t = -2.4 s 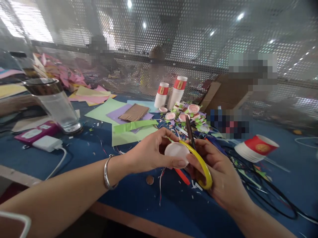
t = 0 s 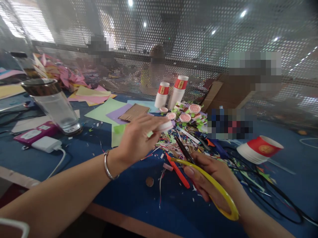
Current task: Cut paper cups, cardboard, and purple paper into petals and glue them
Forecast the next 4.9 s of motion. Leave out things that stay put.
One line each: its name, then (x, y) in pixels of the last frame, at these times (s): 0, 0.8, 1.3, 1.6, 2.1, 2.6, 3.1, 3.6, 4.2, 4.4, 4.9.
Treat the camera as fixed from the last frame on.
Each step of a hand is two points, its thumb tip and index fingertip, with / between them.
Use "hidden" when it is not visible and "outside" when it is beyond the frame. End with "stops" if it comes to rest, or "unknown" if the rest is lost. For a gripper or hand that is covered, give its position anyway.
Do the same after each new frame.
white cut paper cup base: (164, 126) (154, 122) (162, 129) (163, 130) (164, 128) (169, 129) (175, 139) (175, 142) (171, 137) stops
yellow-handled scissors: (199, 170) (210, 169) (214, 185) stops
small metal thread snips: hidden hidden hidden (215, 183) (214, 171) (205, 161) (195, 150) (193, 154) (191, 157) (191, 159) (195, 153)
left hand: (161, 128)/(171, 122) (161, 118)/(161, 118) (168, 127)/(169, 124) (164, 123)/(168, 127) (161, 119)/(168, 123) (168, 126)/(175, 118) (179, 145)/(181, 131) (180, 151)/(184, 137) (176, 146)/(178, 127) (178, 147)/(174, 130) (177, 148)/(176, 131)
right hand: (181, 164)/(187, 173) (213, 169)/(208, 159) (208, 180)/(204, 176) (203, 179)/(206, 188) (198, 171)/(210, 180) unknown

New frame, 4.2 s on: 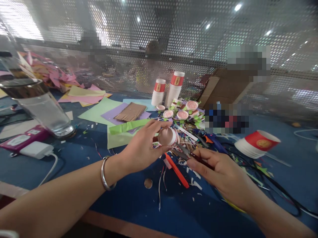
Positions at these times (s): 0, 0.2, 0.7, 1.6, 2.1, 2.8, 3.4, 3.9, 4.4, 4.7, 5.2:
white cut paper cup base: (168, 137) (169, 137) (169, 137) (173, 143) (173, 144) (173, 143) (173, 143) (172, 151) (187, 176) (183, 172) (181, 174)
small metal thread snips: (190, 157) (190, 159) (194, 152) (189, 156) (189, 157) (192, 153) (196, 152) (203, 153) (199, 158) (197, 159) (201, 157)
left hand: (174, 145)/(175, 126) (176, 146)/(172, 129) (174, 148)/(173, 130) (172, 156)/(179, 137) (168, 156)/(180, 139) (166, 146)/(188, 140) (174, 153)/(180, 141) (178, 142)/(180, 152) (194, 161)/(192, 173) (193, 171)/(187, 173) (187, 168)/(185, 173)
right hand: (185, 159)/(193, 170) (184, 163)/(197, 171) (191, 155)/(188, 158) (191, 158)/(192, 173) (190, 157)/(202, 178) (189, 156)/(200, 174) (194, 156)/(206, 176) (193, 156)/(196, 159) (185, 158)/(187, 161) (185, 158)/(186, 161) (185, 163)/(188, 166)

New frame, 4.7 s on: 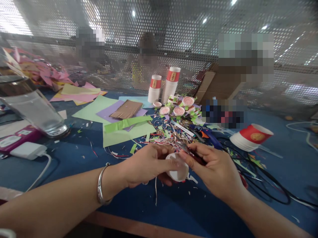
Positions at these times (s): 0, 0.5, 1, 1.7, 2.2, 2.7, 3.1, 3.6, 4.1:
white cut paper cup base: (177, 167) (176, 169) (175, 166) (177, 164) (173, 154) (176, 159) (178, 162) (178, 163) (182, 162)
small metal thread snips: (191, 153) (196, 151) (196, 152) (196, 149) (192, 153) (194, 160) (196, 163) (197, 165) (200, 166)
left hand: (187, 165)/(182, 168) (181, 163)/(180, 168) (185, 156)/(180, 169) (191, 158)/(182, 165) (180, 151)/(180, 153) (182, 159)/(182, 158) (184, 163)/(187, 161) (184, 164)/(188, 162) (182, 162)/(188, 160)
right hand: (180, 153)/(181, 156) (180, 158)/(183, 161) (180, 158)/(182, 157) (189, 151)/(187, 157) (186, 156)/(186, 163) (189, 165)/(196, 175) (190, 169)/(198, 179) (192, 170)/(204, 183) (194, 174)/(207, 183)

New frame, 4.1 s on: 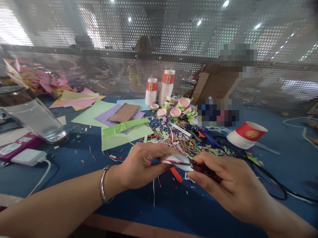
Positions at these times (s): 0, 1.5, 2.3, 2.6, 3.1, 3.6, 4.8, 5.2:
white cut paper cup base: (176, 162) (172, 159) (172, 162) (173, 164) (172, 169) (166, 157) (164, 140) (168, 143)
small metal thread snips: (194, 165) (191, 157) (190, 158) (192, 159) (190, 150) (188, 149) (187, 158) (185, 158)
left hand: (176, 162)/(183, 160) (180, 158)/(182, 158) (183, 159)/(180, 161) (182, 160)/(179, 163) (188, 165)/(183, 174) (178, 153)/(173, 158) (166, 146)/(170, 139) (161, 146)/(176, 136)
right hand: (188, 173)/(201, 182) (187, 162)/(196, 172) (187, 162)/(199, 174) (189, 164)/(200, 177) (187, 152)/(194, 167) (185, 155)/(192, 165) (185, 162)/(191, 173) (185, 160)/(193, 177)

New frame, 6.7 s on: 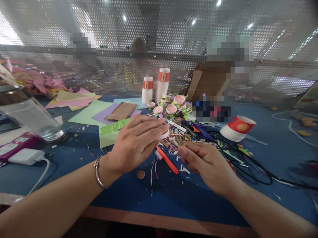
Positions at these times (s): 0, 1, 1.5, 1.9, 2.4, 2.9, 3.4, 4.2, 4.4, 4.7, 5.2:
white cut paper cup base: (163, 132) (167, 162) (157, 147) (153, 143) (153, 143) (153, 143) (152, 146) (158, 149) (162, 152) (166, 154) (168, 158)
small metal thread snips: (178, 145) (183, 145) (179, 139) (179, 146) (176, 149) (177, 149) (176, 148) (183, 147) stops
left hand: (159, 137)/(172, 130) (172, 162)/(172, 167) (162, 148)/(161, 151) (154, 146)/(148, 150) (154, 147)/(149, 151) (153, 146)/(148, 151) (154, 148)/(152, 151) (168, 148)/(164, 152) (172, 150)/(170, 154) (173, 151)/(173, 152) (178, 155)/(176, 158)
right hand: (177, 147)/(191, 165) (170, 153)/(177, 156) (178, 142)/(178, 151) (173, 149)/(179, 158) (172, 151)/(183, 163) (173, 150)/(184, 164) (176, 151)/(182, 165) (181, 151)/(187, 162) (180, 152)/(185, 161) (179, 150)/(183, 158) (181, 152)/(188, 163)

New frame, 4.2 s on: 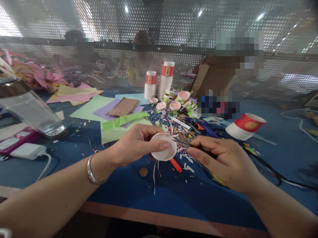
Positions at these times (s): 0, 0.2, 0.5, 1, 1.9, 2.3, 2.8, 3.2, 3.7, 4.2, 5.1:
white cut paper cup base: (163, 147) (167, 150) (170, 152) (173, 156) (172, 155) (174, 154) (177, 152) (179, 156) (177, 161) (172, 150) (175, 152)
small metal thread snips: (189, 145) (188, 147) (188, 146) (190, 148) (190, 148) (191, 146) (192, 147) (194, 149) (194, 151) (192, 143) (192, 144)
left hand: (174, 147)/(169, 150) (178, 149)/(175, 152) (179, 150)/(178, 151) (185, 154)/(181, 157) (180, 148)/(178, 156) (174, 139)/(176, 152) (180, 146)/(180, 158) (182, 147)/(182, 162) (180, 148)/(179, 162) (175, 139)/(173, 154) (179, 142)/(178, 157)
right hand: (187, 149)/(193, 161) (186, 150)/(190, 159) (185, 149)/(188, 157) (187, 151)/(194, 162) (187, 151)/(194, 160) (189, 151)/(195, 159) (188, 152)/(192, 159) (189, 154)/(196, 161) (190, 156)/(198, 166) (190, 146)/(196, 159) (190, 148)/(195, 159)

